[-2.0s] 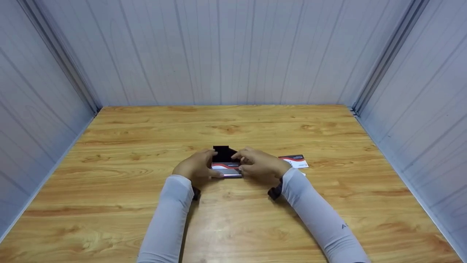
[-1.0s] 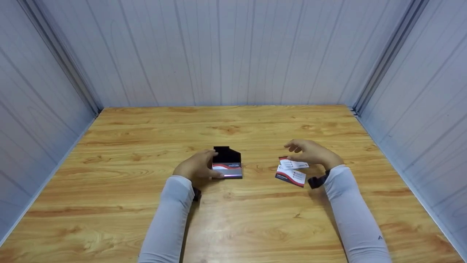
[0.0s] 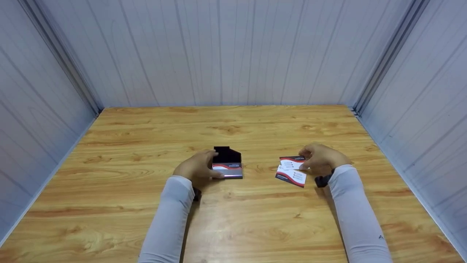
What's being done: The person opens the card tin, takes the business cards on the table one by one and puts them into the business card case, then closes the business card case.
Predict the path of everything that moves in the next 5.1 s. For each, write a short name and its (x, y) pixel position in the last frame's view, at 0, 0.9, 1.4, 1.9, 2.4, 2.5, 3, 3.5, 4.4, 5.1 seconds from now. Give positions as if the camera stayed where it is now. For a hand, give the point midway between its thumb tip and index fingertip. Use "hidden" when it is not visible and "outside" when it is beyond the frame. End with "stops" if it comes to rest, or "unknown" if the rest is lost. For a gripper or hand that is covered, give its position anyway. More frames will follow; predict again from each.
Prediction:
white, red and black business card: (293, 162) (294, 163) (294, 162) (288, 157) (269, 147) (266, 145) (244, 153) (230, 155) (227, 162) (227, 167)
right hand: (296, 159) (300, 162) (301, 160) (293, 150) (275, 140) (272, 139) (251, 145) (238, 148) (234, 157) (234, 163)

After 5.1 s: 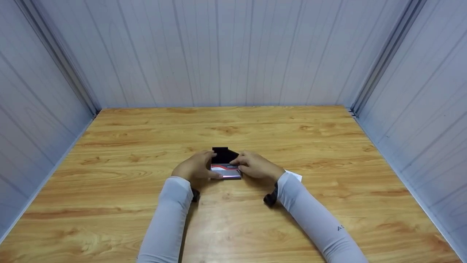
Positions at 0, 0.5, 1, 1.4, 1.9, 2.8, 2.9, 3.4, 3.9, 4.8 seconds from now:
white, red and black business card: (294, 176) (294, 176) (294, 176) (294, 176) (294, 176) (290, 175) (289, 175) (289, 174) (287, 170) (271, 163)
right hand: (232, 164) (232, 164) (239, 163) (247, 164) (271, 168) (284, 173) (284, 173) (281, 172) (280, 166) (269, 155)

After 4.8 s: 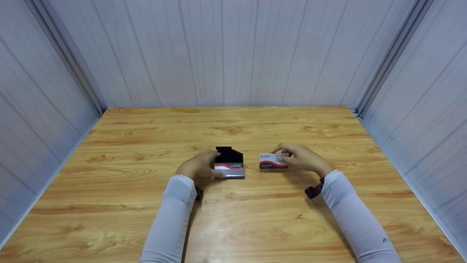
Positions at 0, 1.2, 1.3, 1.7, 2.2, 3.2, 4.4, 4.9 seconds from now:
white, red and black business card: (274, 161) (230, 157) (228, 159) (228, 161) (228, 164) stops
right hand: (273, 155) (233, 151) (232, 152) (232, 155) (232, 160) (232, 163) (238, 168) (238, 168)

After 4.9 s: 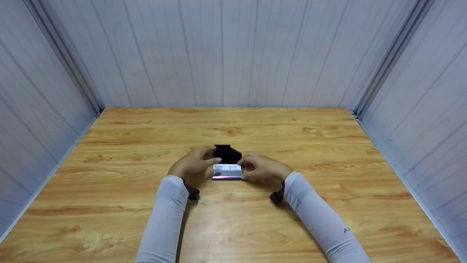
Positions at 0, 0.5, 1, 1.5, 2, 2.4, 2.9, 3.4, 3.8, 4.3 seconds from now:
left hand: (216, 152) (214, 145) (216, 149) (216, 153) (217, 159) (218, 169) (218, 175) (219, 174) (215, 169) (219, 170)

